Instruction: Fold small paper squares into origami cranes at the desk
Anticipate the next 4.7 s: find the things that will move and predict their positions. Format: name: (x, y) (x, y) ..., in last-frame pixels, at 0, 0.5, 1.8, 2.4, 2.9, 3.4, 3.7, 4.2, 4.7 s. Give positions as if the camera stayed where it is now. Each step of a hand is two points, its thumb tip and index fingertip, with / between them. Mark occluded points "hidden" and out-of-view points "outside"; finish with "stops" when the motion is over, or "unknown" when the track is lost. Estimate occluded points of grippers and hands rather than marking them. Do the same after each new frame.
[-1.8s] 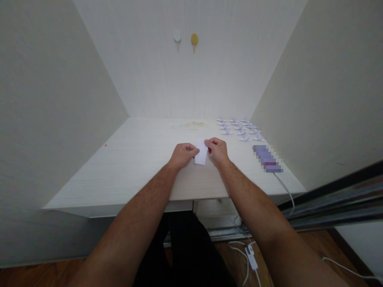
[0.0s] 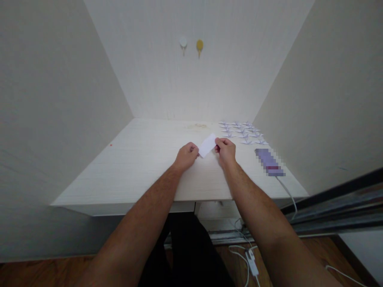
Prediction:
small pale lavender origami paper: (207, 146) (199, 146) (201, 154) (201, 153) stops
left hand: (197, 150)/(197, 153) (188, 143)/(188, 144) (199, 148)/(198, 149) (197, 144)/(197, 150) (199, 148)/(197, 149) (195, 147)/(197, 147) (194, 145)/(197, 146) (195, 146)/(196, 145) (196, 150)/(195, 148)
right hand: (216, 139)/(216, 142) (207, 146)/(210, 146) (203, 149)/(204, 151) (204, 149)/(206, 151) (203, 148)/(206, 150) (206, 146)/(208, 149) (206, 146)/(207, 148) (206, 146)/(207, 148) (202, 150)/(205, 152)

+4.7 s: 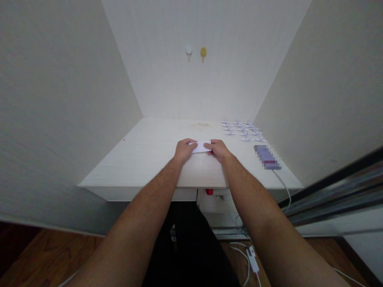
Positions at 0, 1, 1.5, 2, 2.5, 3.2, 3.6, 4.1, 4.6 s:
right hand: (203, 145)/(207, 147) (202, 139)/(205, 142) (200, 141)/(203, 142) (202, 143)/(201, 141) (201, 141)/(201, 139) (200, 141)/(203, 142) stops

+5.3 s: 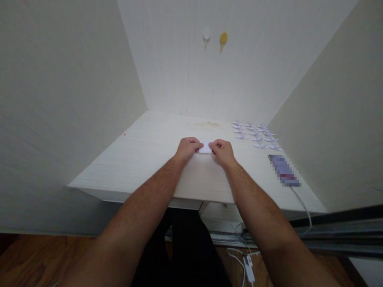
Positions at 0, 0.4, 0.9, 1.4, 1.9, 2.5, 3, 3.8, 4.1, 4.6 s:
left hand: (204, 145)/(200, 147) (203, 144)/(199, 147) (202, 143)/(198, 145) (202, 143)/(199, 145) (205, 144)/(203, 143) (202, 142)/(202, 143) (203, 143)/(206, 139) (198, 143)/(200, 139) (199, 143)/(202, 140) (201, 147)/(205, 145)
right hand: (209, 143)/(211, 149) (208, 146)/(210, 151) (207, 147)/(208, 152) (208, 148)/(210, 152) (206, 152)/(207, 157) (207, 150)/(208, 154) (209, 145)/(210, 150) (202, 155)/(205, 141) (205, 148)/(206, 145) (214, 145)/(211, 142)

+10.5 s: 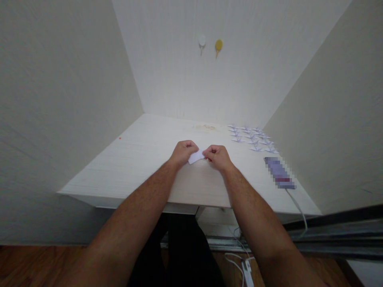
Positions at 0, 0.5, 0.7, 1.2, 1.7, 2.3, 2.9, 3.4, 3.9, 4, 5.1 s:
small pale lavender origami paper: (197, 156) (196, 157) (196, 157) (200, 156) (204, 147) (205, 153) (205, 154) (205, 154) (203, 155) (203, 155) (200, 157)
right hand: (203, 153)/(205, 157) (203, 153)/(204, 157) (204, 150)/(206, 154) (207, 150)/(210, 154) (213, 143)/(208, 144) (207, 149)/(209, 150) (207, 150)/(210, 152) (206, 152)/(206, 152) (206, 152)/(204, 152) stops

